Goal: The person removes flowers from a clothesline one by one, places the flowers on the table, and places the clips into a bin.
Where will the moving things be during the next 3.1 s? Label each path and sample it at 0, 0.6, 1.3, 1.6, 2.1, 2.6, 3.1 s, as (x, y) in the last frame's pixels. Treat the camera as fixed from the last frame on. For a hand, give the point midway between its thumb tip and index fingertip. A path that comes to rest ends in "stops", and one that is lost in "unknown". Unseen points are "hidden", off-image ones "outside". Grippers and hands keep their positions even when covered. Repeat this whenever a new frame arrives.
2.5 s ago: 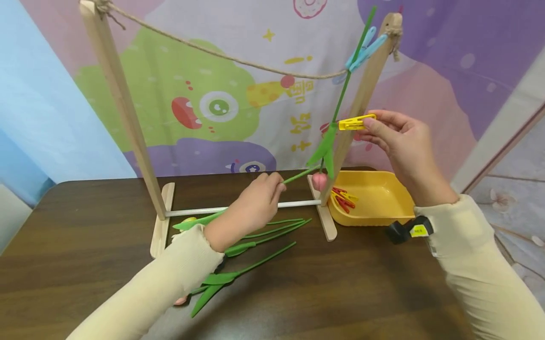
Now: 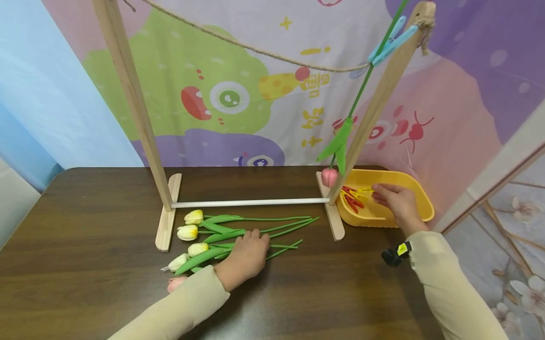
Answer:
yellow clothespin: (369, 191) (368, 198) (358, 204) stops
left hand: (265, 245) (267, 242) (267, 239) (269, 239) (273, 217) (288, 176) (315, 137)
right hand: (367, 184) (369, 193) (361, 207) (359, 207) (365, 180) (368, 135) (415, 63)

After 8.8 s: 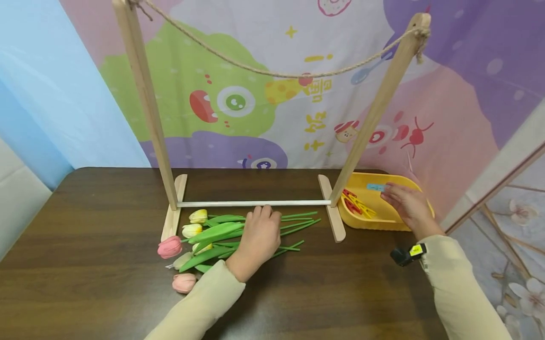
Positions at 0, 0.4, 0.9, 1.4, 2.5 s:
blue clothespin: (377, 187) (377, 188) (373, 190) (372, 192) (364, 201)
right hand: (379, 184) (379, 185) (376, 188) (375, 188) (365, 196)

